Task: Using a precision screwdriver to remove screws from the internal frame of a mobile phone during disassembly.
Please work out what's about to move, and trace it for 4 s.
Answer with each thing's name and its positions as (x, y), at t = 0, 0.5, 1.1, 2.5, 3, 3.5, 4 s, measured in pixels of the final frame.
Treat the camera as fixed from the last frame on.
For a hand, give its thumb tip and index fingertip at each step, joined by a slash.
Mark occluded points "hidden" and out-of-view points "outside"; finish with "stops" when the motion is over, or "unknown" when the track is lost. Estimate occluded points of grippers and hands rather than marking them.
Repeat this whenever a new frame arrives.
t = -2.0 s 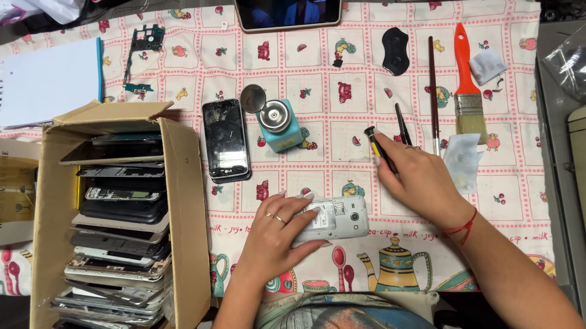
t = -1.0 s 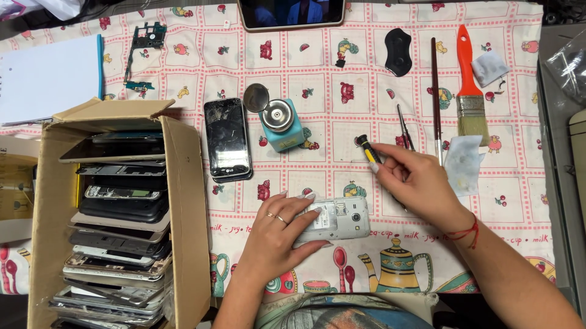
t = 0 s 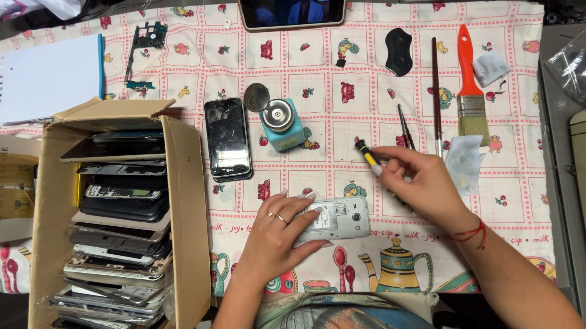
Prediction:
black and yellow precision screwdriver: (378, 166) (373, 174) (392, 152) (376, 191) (378, 195) (388, 199) (380, 199)
white phone with back cover removed: (331, 219) (330, 219) (329, 219) (356, 220) (357, 221) (355, 218) (354, 217)
left hand: (328, 242)/(317, 213) (328, 242)/(317, 213) (326, 241)/(319, 203) (350, 240)/(346, 211) stops
right hand: (379, 173)/(370, 152) (379, 178)/(364, 161) (391, 155)/(392, 118) (366, 201)/(376, 183) (373, 208)/(369, 196) (373, 218)/(364, 202) (379, 204)/(358, 188)

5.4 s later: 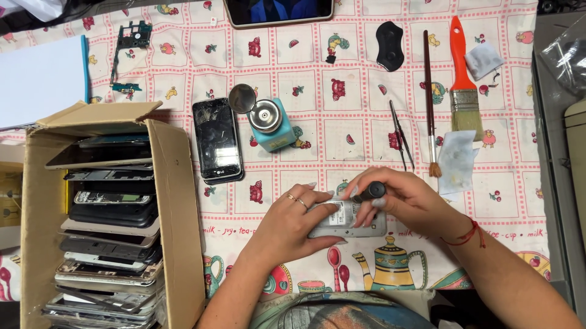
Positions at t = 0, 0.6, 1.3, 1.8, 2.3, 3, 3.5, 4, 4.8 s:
black and yellow precision screwdriver: (368, 194) (373, 198) (371, 201) (369, 207) (369, 209) (375, 201) (373, 196) (374, 194) (371, 202)
right hand: (371, 200)/(356, 197) (379, 206)/(357, 201) (364, 212)/(356, 198) (360, 216)/(349, 206) (357, 227)/(349, 214) (367, 209)/(358, 202) (373, 202)/(355, 197) (375, 198)/(355, 196) (361, 211)/(351, 201)

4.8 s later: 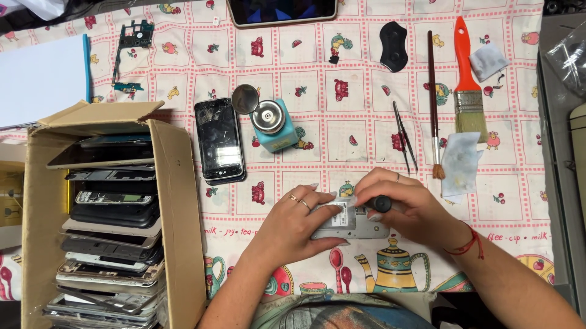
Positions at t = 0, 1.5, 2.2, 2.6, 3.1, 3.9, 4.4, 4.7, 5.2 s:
black and yellow precision screwdriver: (375, 203) (384, 196) (376, 194) (378, 201) (377, 200) (381, 187) (375, 191) stops
right hand: (364, 212)/(354, 201) (370, 206)/(371, 188) (381, 207)/(360, 188) (382, 214)/(355, 192) (370, 223)/(364, 190) (366, 194)/(361, 189) (368, 204)/(363, 190) (373, 200)/(375, 188) (365, 201)/(362, 187)

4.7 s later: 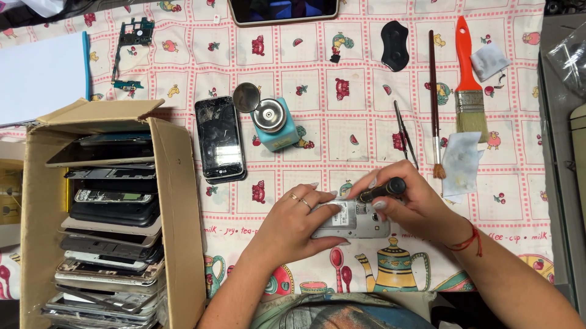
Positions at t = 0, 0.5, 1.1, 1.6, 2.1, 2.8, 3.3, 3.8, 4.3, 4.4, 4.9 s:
right hand: (375, 199)/(376, 188) (367, 200)/(363, 186) (375, 189)/(357, 173) (376, 190)/(357, 173) (378, 194)/(356, 179) (369, 205)/(360, 192) (375, 208)/(361, 200) (382, 211)/(357, 192) (373, 218)/(360, 195) (371, 213)/(367, 196) (373, 211)/(366, 197)

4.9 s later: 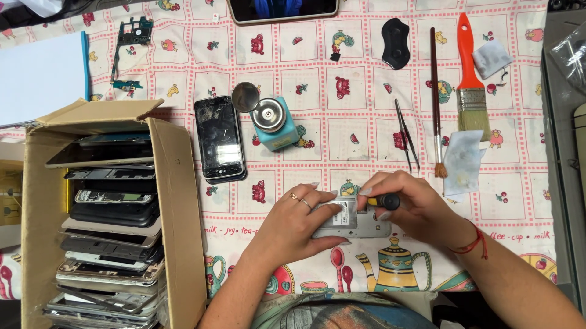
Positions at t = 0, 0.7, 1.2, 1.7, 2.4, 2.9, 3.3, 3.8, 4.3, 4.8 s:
right hand: (373, 211)/(366, 196) (370, 222)/(365, 198) (373, 219)/(370, 203) (370, 225)/(373, 203) (371, 215)/(360, 203) (366, 221)/(356, 206) (369, 216)/(352, 203) (373, 215)/(357, 188) (369, 220)/(367, 197) (367, 218)/(368, 199)

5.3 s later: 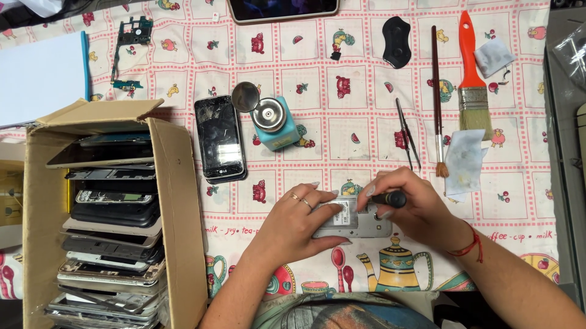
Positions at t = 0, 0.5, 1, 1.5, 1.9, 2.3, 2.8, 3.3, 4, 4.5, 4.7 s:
black and yellow precision screwdriver: (383, 199) (376, 201) (375, 200) (375, 199) (375, 202) (381, 203) (373, 190) (380, 189) (379, 186) (372, 196) (377, 189)
right hand: (375, 208)/(367, 194) (367, 210)/(363, 197) (366, 211)/(360, 197) (372, 206)/(358, 196) (374, 207)/(357, 197) (368, 213)/(365, 201) (369, 205)/(359, 188) (359, 194)/(364, 186) (372, 199)/(358, 182) (365, 205)/(350, 189) (367, 197)/(359, 184)

